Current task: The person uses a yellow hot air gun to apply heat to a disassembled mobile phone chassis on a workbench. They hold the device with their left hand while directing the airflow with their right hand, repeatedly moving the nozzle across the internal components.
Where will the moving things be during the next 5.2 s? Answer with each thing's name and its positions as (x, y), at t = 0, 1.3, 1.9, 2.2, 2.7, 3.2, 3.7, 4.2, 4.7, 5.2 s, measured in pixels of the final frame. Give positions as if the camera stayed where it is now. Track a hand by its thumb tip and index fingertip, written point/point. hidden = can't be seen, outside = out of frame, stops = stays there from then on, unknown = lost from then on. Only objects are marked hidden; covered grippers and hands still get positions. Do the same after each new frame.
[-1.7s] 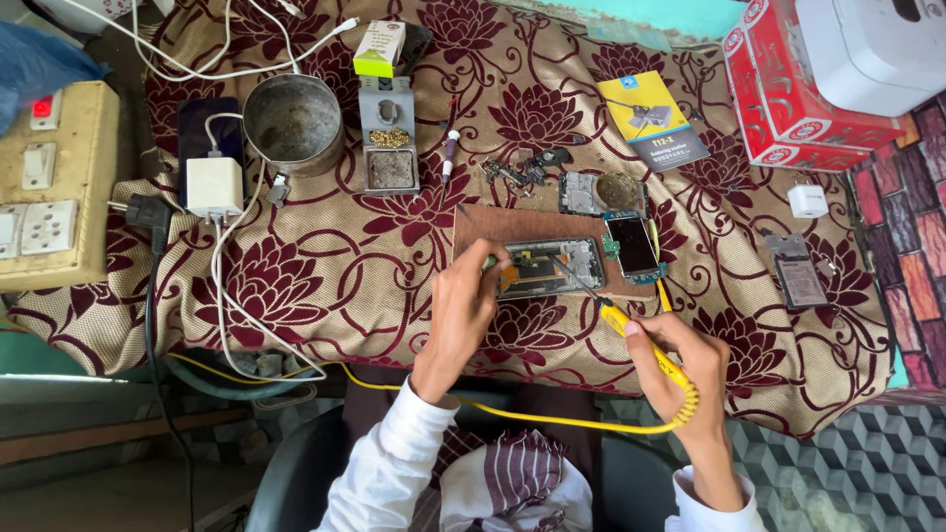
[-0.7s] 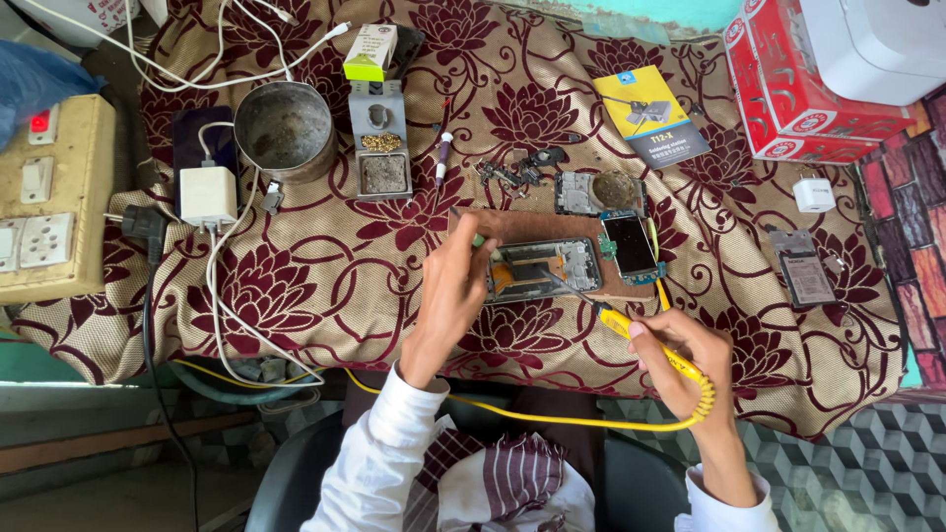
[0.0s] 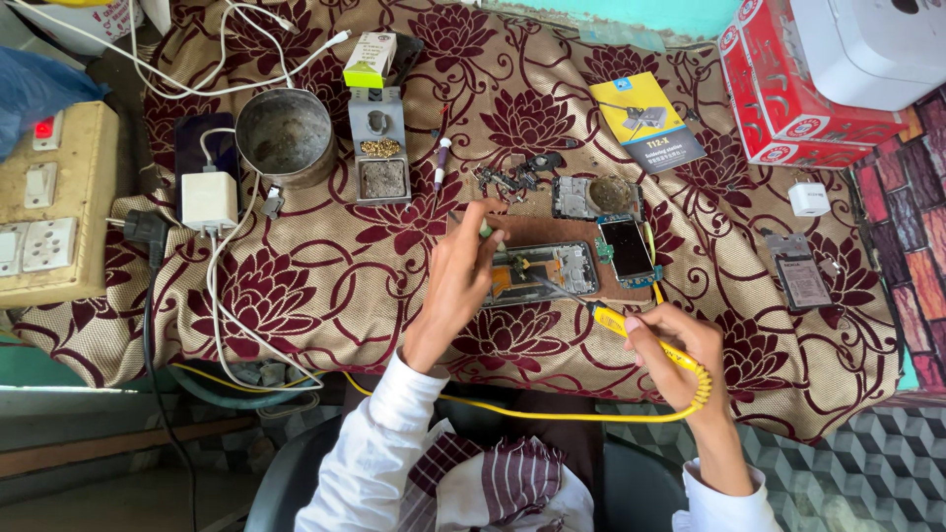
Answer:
small green-handled tool: (485, 229) (495, 223) (488, 218) (497, 219) (505, 222) (503, 227) (492, 231) (480, 240) (494, 252) (506, 254)
left hand: (494, 235)/(497, 207) (508, 228)/(508, 202) (498, 223)/(496, 193) (502, 227)/(508, 194) (508, 226)/(514, 192) (503, 231)/(510, 200) (494, 233)/(492, 224) (489, 235)/(477, 241) (501, 253)/(500, 244) (499, 256)/(506, 242)

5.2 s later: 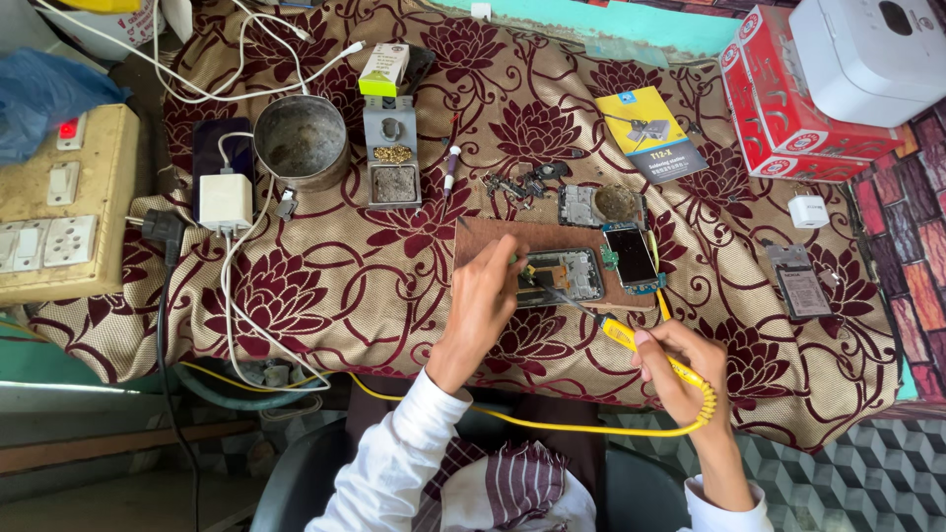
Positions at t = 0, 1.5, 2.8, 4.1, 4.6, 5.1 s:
yellow soldering iron: (630, 338) (635, 324) (639, 324) (645, 328) stops
right hand: (641, 340)/(639, 354) (647, 327)/(645, 336) (653, 328)/(650, 336) stops

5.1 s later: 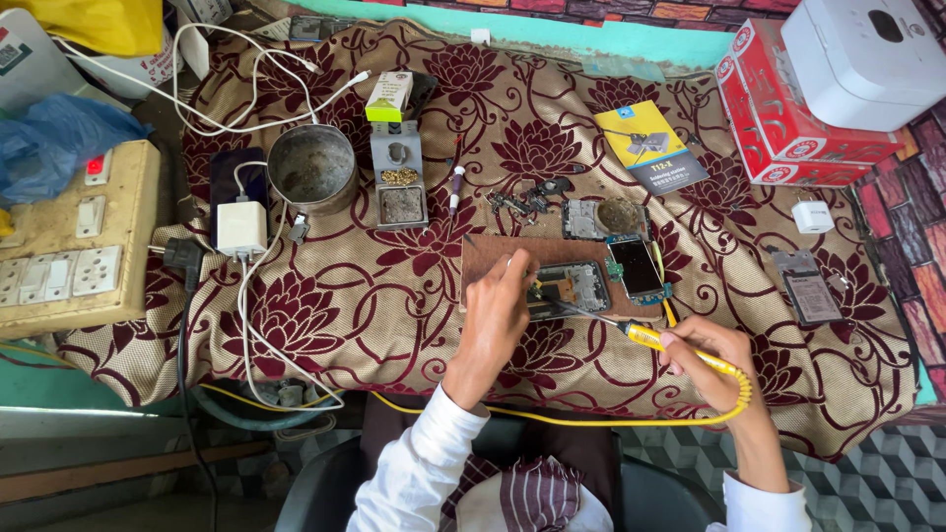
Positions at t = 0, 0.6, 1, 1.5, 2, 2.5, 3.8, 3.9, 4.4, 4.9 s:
right hand: (666, 343)/(665, 349) (665, 341)/(667, 352) (666, 341)/(666, 352) (664, 343)/(666, 355) (667, 339)/(666, 353) (661, 339)/(660, 350) (661, 352)/(656, 334) stops

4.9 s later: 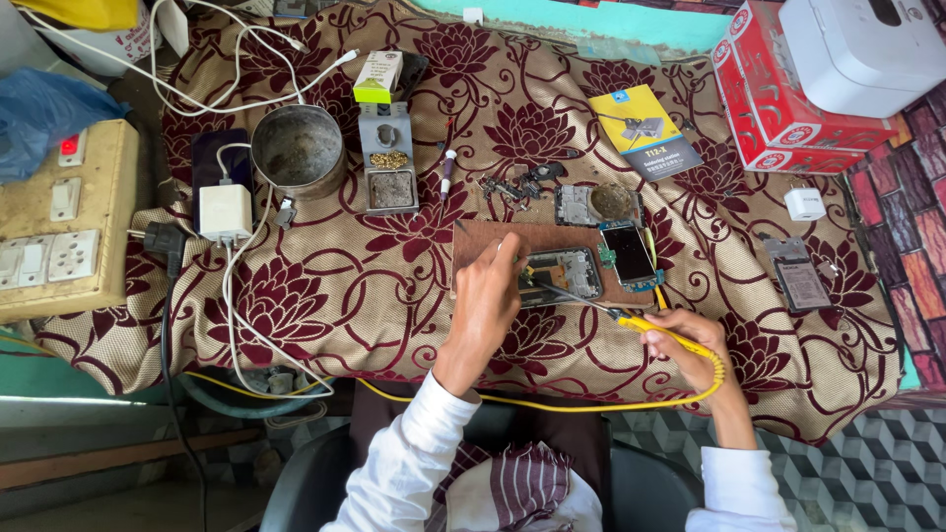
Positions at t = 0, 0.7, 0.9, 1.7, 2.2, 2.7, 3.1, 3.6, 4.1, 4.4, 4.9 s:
yellow soldering iron: (647, 327) (646, 325) (650, 326) (649, 329) (646, 333) (633, 352) (639, 340) (651, 332) (650, 336) (645, 338) (629, 350)
right hand: (653, 337)/(645, 323) (653, 334)/(647, 323) (655, 335)/(649, 323) (662, 332)/(655, 333) (657, 334)/(654, 349) (636, 361)/(636, 350) (654, 338)/(650, 357) (668, 333)/(665, 346) (668, 336)/(664, 346) (661, 341)/(657, 346) (638, 356)/(642, 347)

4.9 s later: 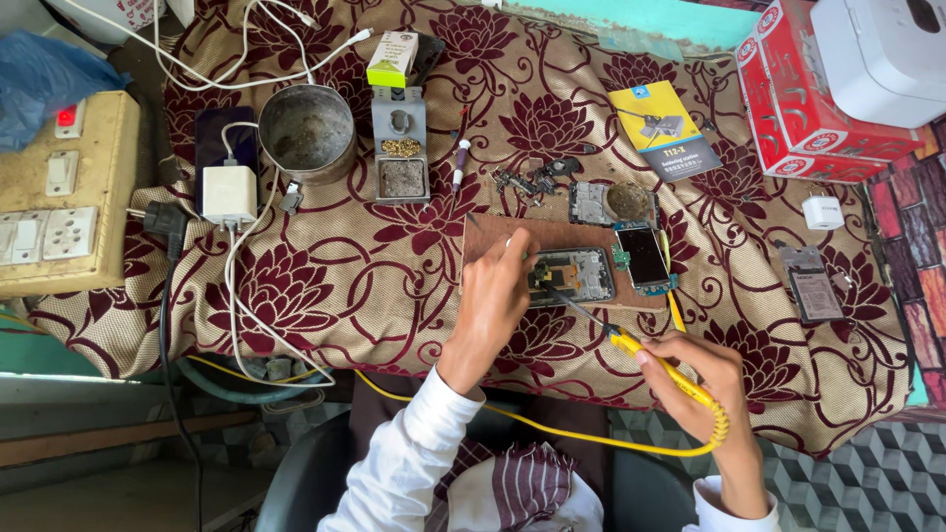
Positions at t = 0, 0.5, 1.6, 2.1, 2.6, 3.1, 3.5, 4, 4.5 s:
right hand: (644, 357)/(649, 348) (638, 358)/(645, 365) (637, 353)/(647, 366) (635, 354)/(641, 361) (631, 353)/(639, 360) (633, 351)/(639, 360) (621, 355)/(627, 356) (641, 350)/(647, 353) (637, 353)/(643, 362)

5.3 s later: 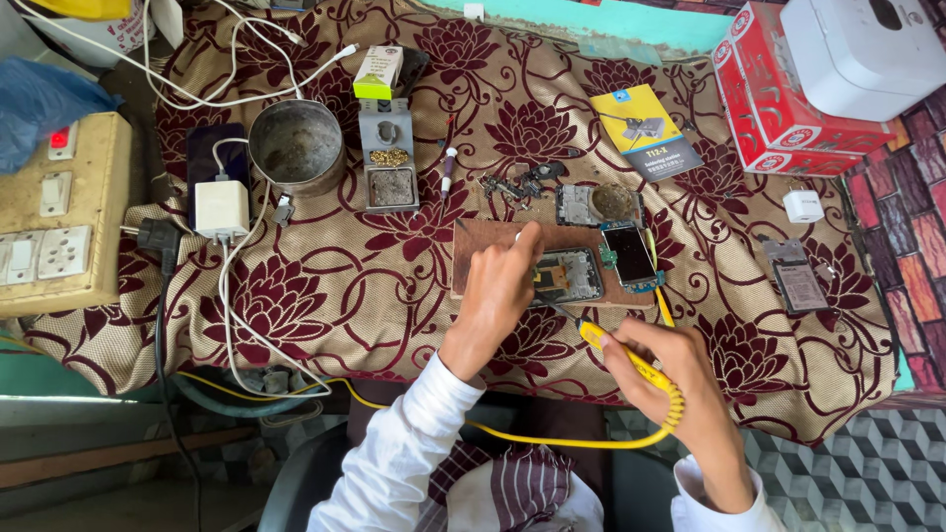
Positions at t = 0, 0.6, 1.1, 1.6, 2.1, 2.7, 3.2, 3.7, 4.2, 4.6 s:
yellow soldering iron: (603, 343) (585, 328) (585, 328) (588, 324) (588, 325) (589, 324) (588, 337) (617, 343) (603, 352) (606, 349)
small green-handled tool: (528, 251) (529, 251) (527, 250) (529, 247) (527, 248) (527, 249) (521, 252) (504, 256) (497, 256) (494, 260)
left hand: (520, 263)/(535, 244) (522, 267)/(536, 240) (521, 264)/(535, 240) (521, 261)/(535, 230) (518, 262)/(533, 233) (521, 263)/(535, 225) (519, 259)/(528, 232) (502, 261)/(509, 246) (505, 255)/(502, 252) (506, 262)/(499, 255)
right hand: (607, 347)/(616, 352) (570, 332)/(594, 334) (569, 328)/(591, 326) (576, 323)/(590, 298) (575, 322)/(589, 299) (577, 324)/(592, 314) (580, 339)/(601, 341) (617, 345)/(629, 356) (610, 354)/(616, 362) (614, 350)/(621, 361)

